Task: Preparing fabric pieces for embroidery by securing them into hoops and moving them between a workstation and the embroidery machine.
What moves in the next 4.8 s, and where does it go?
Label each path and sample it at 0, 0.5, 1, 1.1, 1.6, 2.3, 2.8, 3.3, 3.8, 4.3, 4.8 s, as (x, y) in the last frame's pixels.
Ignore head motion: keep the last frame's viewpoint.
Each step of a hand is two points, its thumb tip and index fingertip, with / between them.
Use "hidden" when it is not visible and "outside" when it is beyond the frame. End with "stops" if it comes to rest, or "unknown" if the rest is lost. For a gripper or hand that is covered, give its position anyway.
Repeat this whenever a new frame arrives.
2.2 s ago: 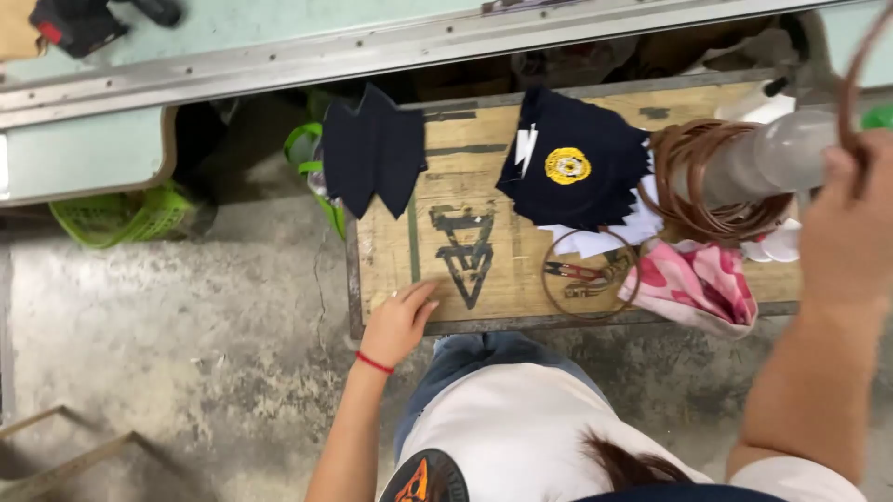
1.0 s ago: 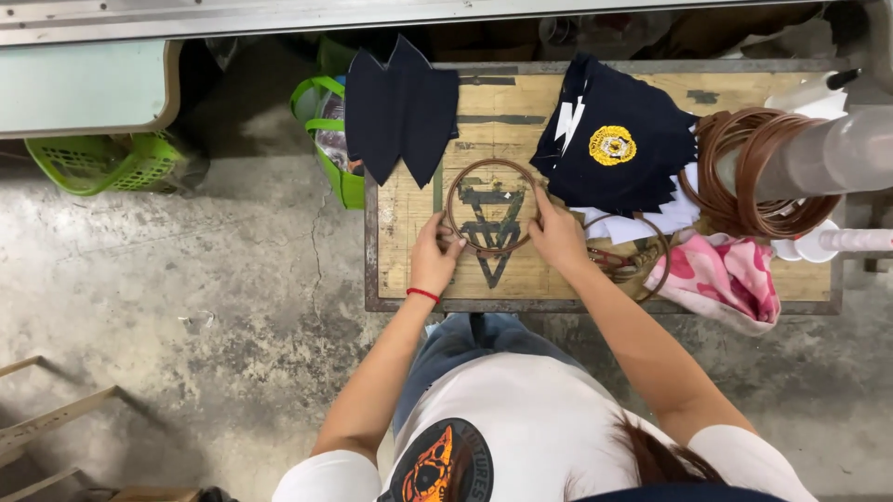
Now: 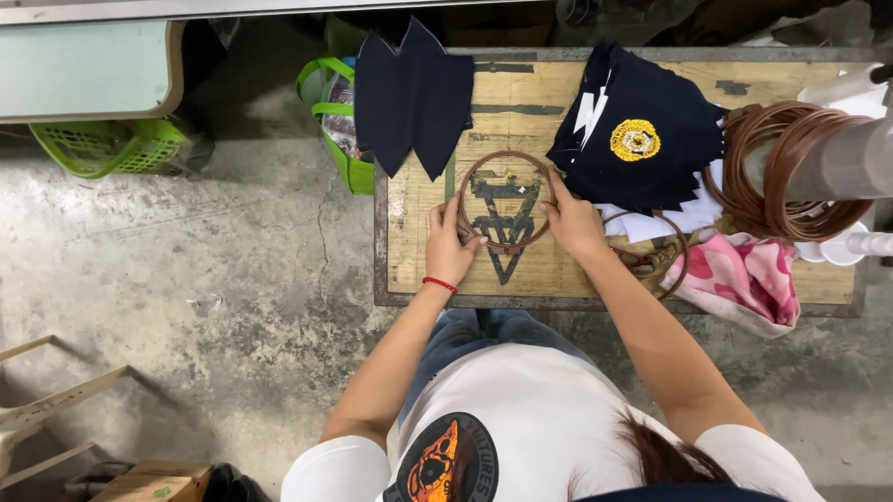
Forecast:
brown inner embroidery hoop: (507, 199) (545, 186) (643, 174) stops
navy notched fabric piece: (417, 110) (417, 110) (418, 98) (418, 97) (418, 98) (502, 218) (508, 221) stops
navy notched fabric piece: hidden hidden hidden hidden hidden (506, 109) (505, 110) (441, 104) stops
left hand: (485, 240)/(458, 195) (478, 193)/(451, 164) (460, 143)/(447, 120) (454, 136)/(445, 123) (451, 129)/(445, 126) (460, 227)/(453, 226) (473, 128)/(447, 90) (398, 142)/(380, 113) (491, 232)/(498, 202) (493, 230)/(500, 201) (503, 226)/(513, 194)
right hand: (545, 205)/(552, 170) (592, 206)/(604, 155) (671, 221)/(694, 197) (662, 228)/(679, 207) (627, 234)/(626, 219) (539, 227)/(545, 209) (549, 227)/(560, 217) (553, 216)/(563, 209) (562, 212)/(568, 190) stops

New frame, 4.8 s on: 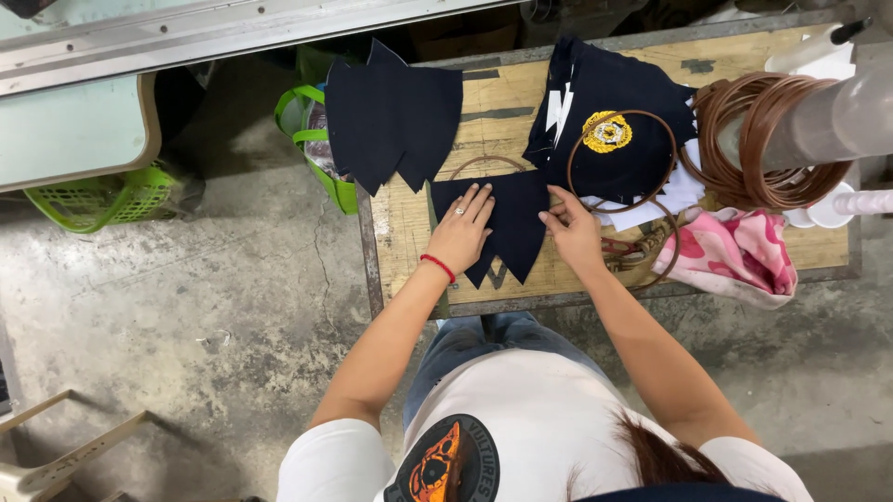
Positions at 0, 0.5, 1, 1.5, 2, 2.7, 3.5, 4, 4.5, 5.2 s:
brown inner embroidery hoop: (621, 160) (618, 161) (515, 194) (488, 207) stops
left hand: (488, 232)/(493, 199) (491, 240)/(490, 201) (452, 193)/(450, 165) (443, 208)/(439, 192) (447, 214)/(445, 183) (469, 252)/(450, 188) (469, 254)/(450, 193) (457, 212)/(450, 191) (460, 246)/(423, 202) (452, 219)/(440, 219)
right hand: (543, 213)/(550, 187) (571, 213)/(586, 187) (533, 239)/(530, 237) (515, 243)/(516, 245) (523, 231)/(522, 196) (510, 245)/(526, 209) (521, 249)/(519, 215) (525, 229)/(516, 210) (535, 231)/(540, 201) (538, 218)/(554, 203)

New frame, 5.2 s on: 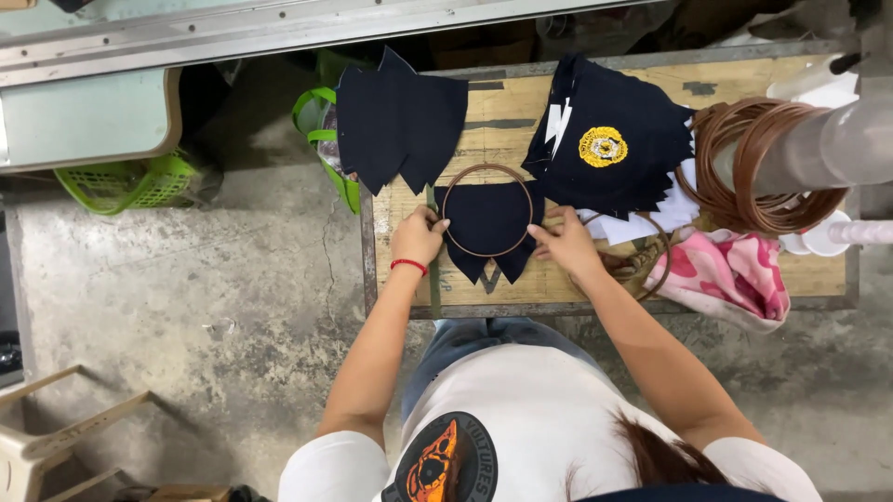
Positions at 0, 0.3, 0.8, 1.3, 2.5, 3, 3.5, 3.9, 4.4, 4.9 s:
brown outer embroidery hoop: (488, 211) (488, 212) (488, 209) (489, 210) outside outside outside hidden hidden hidden
brown inner embroidery hoop: (488, 211) (488, 212) (488, 209) (489, 210) outside outside outside hidden hidden hidden
navy notched fabric piece: (488, 227) (489, 229) (488, 226) (489, 227) outside outside outside hidden hidden hidden
left hand: (448, 223)/(436, 222) (445, 219)/(439, 222) (450, 216)/(439, 217) (448, 207)/(443, 204) (662, 457)/(704, 458) outside (582, 473)/(605, 472) (510, 397)/(525, 380) (464, 333)/(476, 311) (539, 316)/(543, 300)
right hand: (530, 226)/(547, 214) (529, 229)/(535, 211) (484, 244)/(469, 213) (472, 245)/(459, 211) (632, 490)/(634, 478) outside outside (613, 440)/(611, 423) (735, 246)/(767, 228) (869, 223)/(849, 215)

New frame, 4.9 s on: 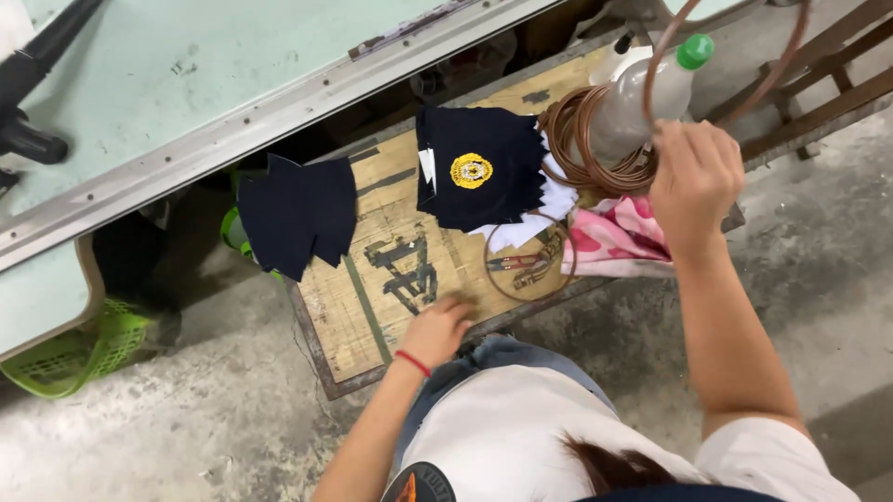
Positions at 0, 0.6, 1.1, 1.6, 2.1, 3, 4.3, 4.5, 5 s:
brown outer embroidery hoop: (530, 257) (530, 257) (455, 295) (408, 263) stops
brown inner embroidery hoop: (727, 49) (538, 257) (452, 295) (404, 263) (406, 262) (407, 263) (410, 259) (410, 259) (425, 252)
left hand: (470, 323)/(471, 307) (478, 302)/(474, 294) (409, 312)/(410, 296) (388, 303)/(357, 276) (387, 300)/(358, 272) (375, 289)/(354, 269) (404, 302)/(361, 263) (405, 302)/(360, 263) (383, 276)/(357, 258)
right hand: (659, 146)/(649, 145) (538, 305)/(545, 297) (478, 296)/(473, 281) (430, 269)/(432, 237) (436, 266)/(435, 232) (444, 261)/(436, 234) (438, 263)/(435, 232) (438, 262)/(436, 231) (458, 252)/(444, 216)

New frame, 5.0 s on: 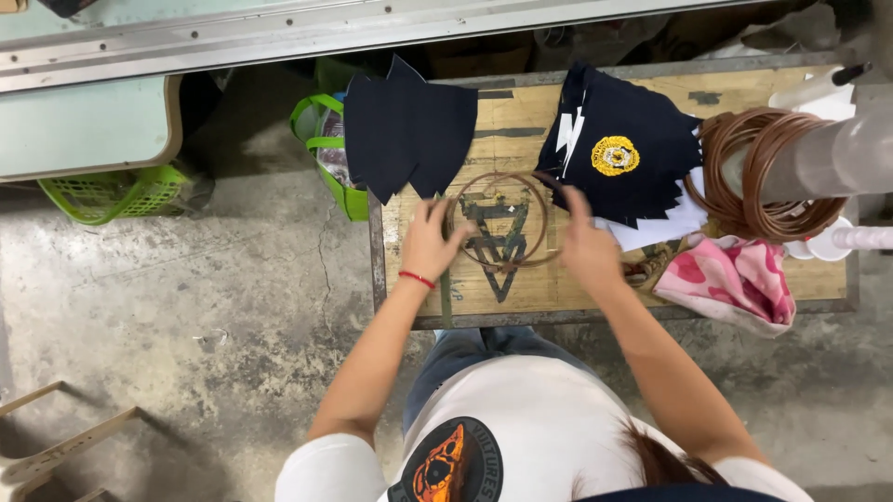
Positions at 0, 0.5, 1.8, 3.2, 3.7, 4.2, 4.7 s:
brown inner embroidery hoop: (527, 218) (637, 204) (632, 216) stops
navy notched fabric piece: (424, 138) (426, 134) (498, 236) stops
left hand: (474, 227)/(451, 199) (471, 157)/(458, 137) (456, 252)/(447, 237) (502, 240)/(505, 208) (503, 249)/(504, 212) (505, 262)/(505, 209) (477, 238)/(474, 202)
right hand: (571, 232)/(570, 188) (659, 238)/(689, 204) (541, 250)/(554, 219) (543, 248)/(557, 220) (543, 251)/(556, 223) (579, 259)/(601, 235) (579, 253)/(591, 245)

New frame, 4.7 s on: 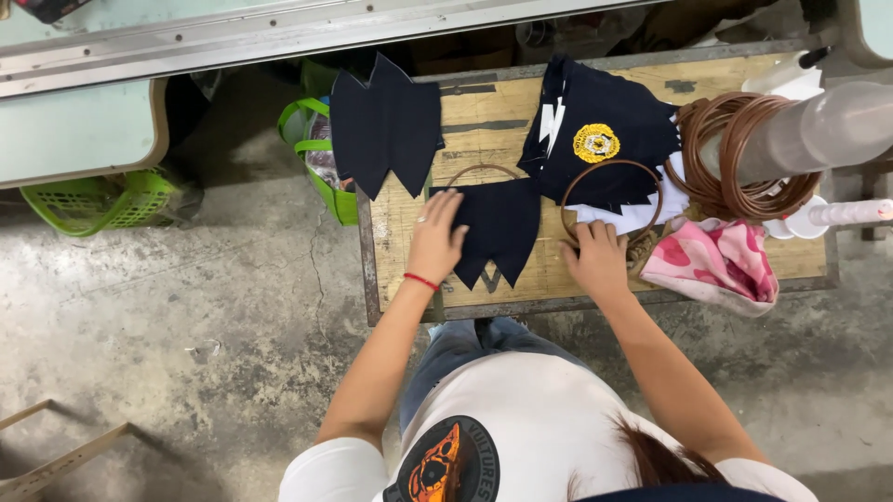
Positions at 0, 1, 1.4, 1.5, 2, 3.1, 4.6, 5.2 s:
brown inner embroidery hoop: (613, 205) (486, 214) stops
left hand: (465, 228)/(461, 193) (444, 241)/(440, 207) (444, 238)/(444, 203) (446, 238)/(447, 202) (470, 256)/(444, 202) (471, 256)/(446, 202) (463, 260)/(442, 210) (453, 232)/(442, 202)
right hand: (566, 241)/(577, 233) (507, 247)/(509, 212) (510, 249)/(517, 206) (510, 248)/(517, 206) (501, 256)/(514, 211) (503, 254)/(509, 214) (504, 255)/(505, 216) (502, 249)/(500, 213)

